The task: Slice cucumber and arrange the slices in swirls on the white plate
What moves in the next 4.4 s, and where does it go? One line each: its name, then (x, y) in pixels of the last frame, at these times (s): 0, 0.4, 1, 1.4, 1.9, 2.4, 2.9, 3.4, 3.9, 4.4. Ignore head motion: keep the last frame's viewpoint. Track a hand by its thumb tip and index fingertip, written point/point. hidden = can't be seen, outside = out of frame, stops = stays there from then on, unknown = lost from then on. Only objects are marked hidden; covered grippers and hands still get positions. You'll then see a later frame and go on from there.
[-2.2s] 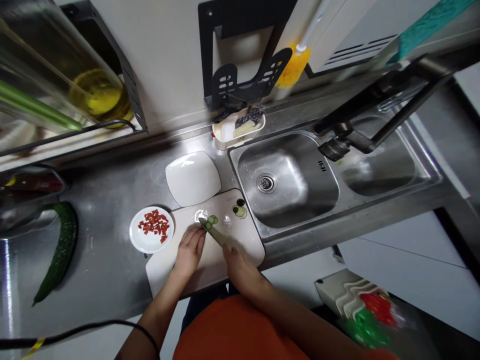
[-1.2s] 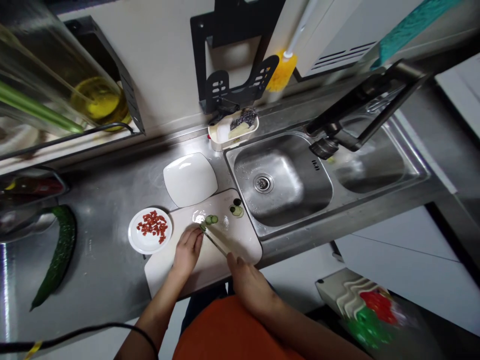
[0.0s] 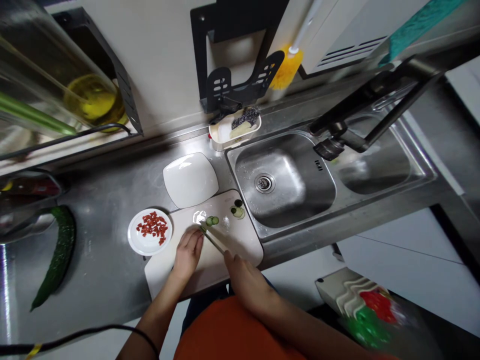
kitchen knife: (215, 242) (212, 238) (214, 235) (216, 236) (218, 242) (219, 241) (230, 241) (232, 250) (235, 255) (235, 256)
cucumber with a cut end: (200, 229) (199, 230) (195, 240) (179, 256) (144, 274) (133, 288) stops
left hand: (201, 239)/(204, 232) (201, 239)/(205, 232) (198, 250)/(195, 235) (175, 276)/(170, 260) (144, 286)/(141, 273) (195, 274)/(200, 262) (221, 252)/(222, 238) (220, 240)/(220, 237) (221, 235)/(222, 238) (227, 224)/(231, 220)
right hand: (238, 264)/(228, 262) (232, 258)/(224, 255) (232, 256)/(223, 248) (236, 257)/(225, 247) (239, 254)/(230, 242) (238, 255)/(232, 240) (244, 256)/(236, 242) (252, 269)/(241, 255) (255, 273)/(243, 259) (255, 274)/(244, 261)

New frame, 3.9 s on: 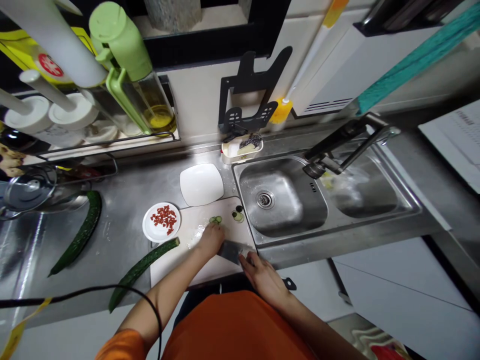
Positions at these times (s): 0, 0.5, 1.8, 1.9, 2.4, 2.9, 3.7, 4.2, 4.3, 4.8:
kitchen knife: (233, 251) (233, 252) (228, 257) (228, 257) (222, 255) (224, 255) (223, 246) (222, 243) stops
thin cucumber slice: hidden hidden hidden hidden (208, 224) (214, 222) (202, 232) stops
left hand: (223, 233)/(222, 237) (229, 223)/(232, 220) (229, 224)/(232, 223) (224, 222)/(227, 221) (212, 226)/(212, 222) (212, 226)/(213, 227) (201, 232)/(203, 231) (199, 234)/(201, 234) stops
right hand: (249, 268)/(239, 256) (249, 270)/(240, 257) (244, 272)/(234, 260) (244, 271)/(234, 261) (240, 269)/(231, 260) (240, 270)/(232, 262) (244, 264)/(236, 258) (239, 262)/(235, 261) (237, 263)/(233, 261) (237, 265)/(229, 260)

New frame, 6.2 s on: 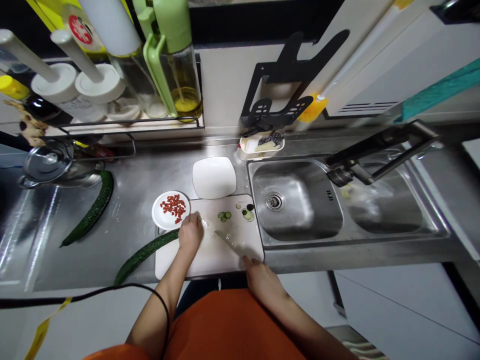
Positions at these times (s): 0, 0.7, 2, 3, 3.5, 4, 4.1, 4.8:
thin cucumber slice: hidden (223, 217) hidden (212, 228) (213, 228) (213, 228) (212, 228) (204, 222)
left hand: (198, 219)/(199, 218) (220, 221)/(224, 217) (209, 230)/(212, 232) (208, 229)/(211, 229) (209, 229)/(211, 229) (210, 228)/(211, 230) (209, 227)/(210, 229) (205, 217)/(207, 210)

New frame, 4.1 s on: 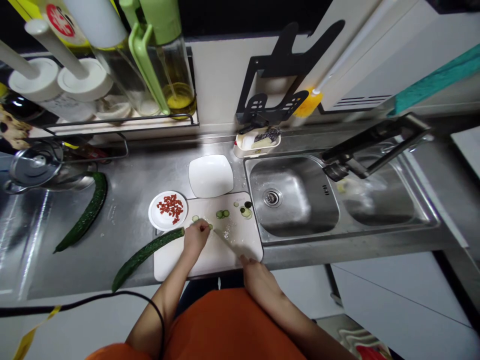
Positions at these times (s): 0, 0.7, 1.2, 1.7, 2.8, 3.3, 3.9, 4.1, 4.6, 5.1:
thin cucumber slice: (211, 227) (202, 221) (196, 218) (196, 218) (196, 218) (196, 218) hidden hidden hidden hidden
thin cucumber slice: hidden hidden (221, 214) (220, 214) (210, 227) (210, 227) (201, 219) (197, 217) stops
left hand: (207, 227)/(208, 228) (203, 217)/(205, 210) (218, 215)/(221, 211) (217, 216)/(219, 216) (206, 227)/(208, 230) (206, 227)/(208, 229) (200, 221)/(199, 224) (195, 218)/(194, 219) (213, 216)/(216, 211) (216, 217)/(219, 215)
right hand: (254, 272)/(241, 264) (255, 269)/(243, 263) (255, 268)/(243, 263) (254, 265)/(244, 261) (248, 263)/(238, 258) (247, 264)/(236, 257) (253, 268)/(241, 262) stops

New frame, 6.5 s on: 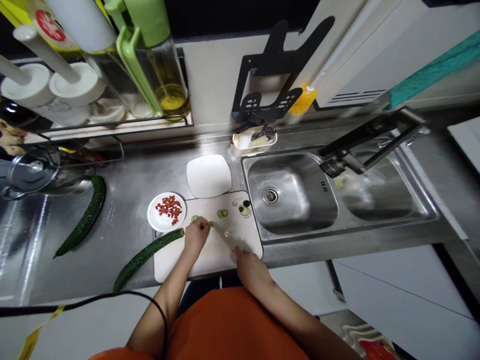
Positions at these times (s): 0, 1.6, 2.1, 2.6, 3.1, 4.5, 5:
thin cucumber slice: (211, 224) (197, 218) (196, 219) (196, 219) (196, 219) (196, 219) hidden
thin cucumber slice: hidden hidden (224, 213) (226, 213) (215, 219) (211, 226) (206, 223)
left hand: (206, 225)/(208, 226) (195, 219)/(195, 216) (222, 214)/(223, 211) (223, 215)/(225, 213) (212, 220)/(214, 221) (206, 226)/(209, 227) (204, 225)/(205, 226)
right hand: (246, 261)/(236, 255) (254, 268)/(242, 263) (252, 268)/(241, 263) (252, 267)/(242, 263) (255, 268)/(244, 264) (244, 263)/(234, 259) (250, 270)/(239, 263)

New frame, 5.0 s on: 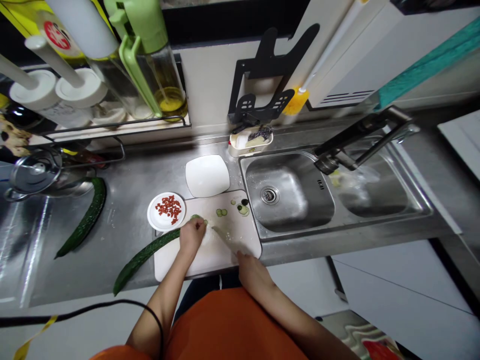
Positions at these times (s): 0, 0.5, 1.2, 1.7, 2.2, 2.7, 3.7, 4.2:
thin cucumber slice: (205, 222) (197, 218) (195, 217) (195, 217) (195, 217) (195, 217) (195, 217) hidden
thin cucumber slice: (219, 212) (219, 212) (221, 213) (216, 218) (212, 223) (211, 224) (211, 225) (197, 217)
left hand: (203, 223)/(204, 225) (194, 217)/(195, 217) (222, 214)/(223, 210) (222, 216)/(224, 217) (209, 224)/(210, 224) (206, 225)/(210, 226) (207, 224)/(209, 226) (197, 218)/(197, 220)

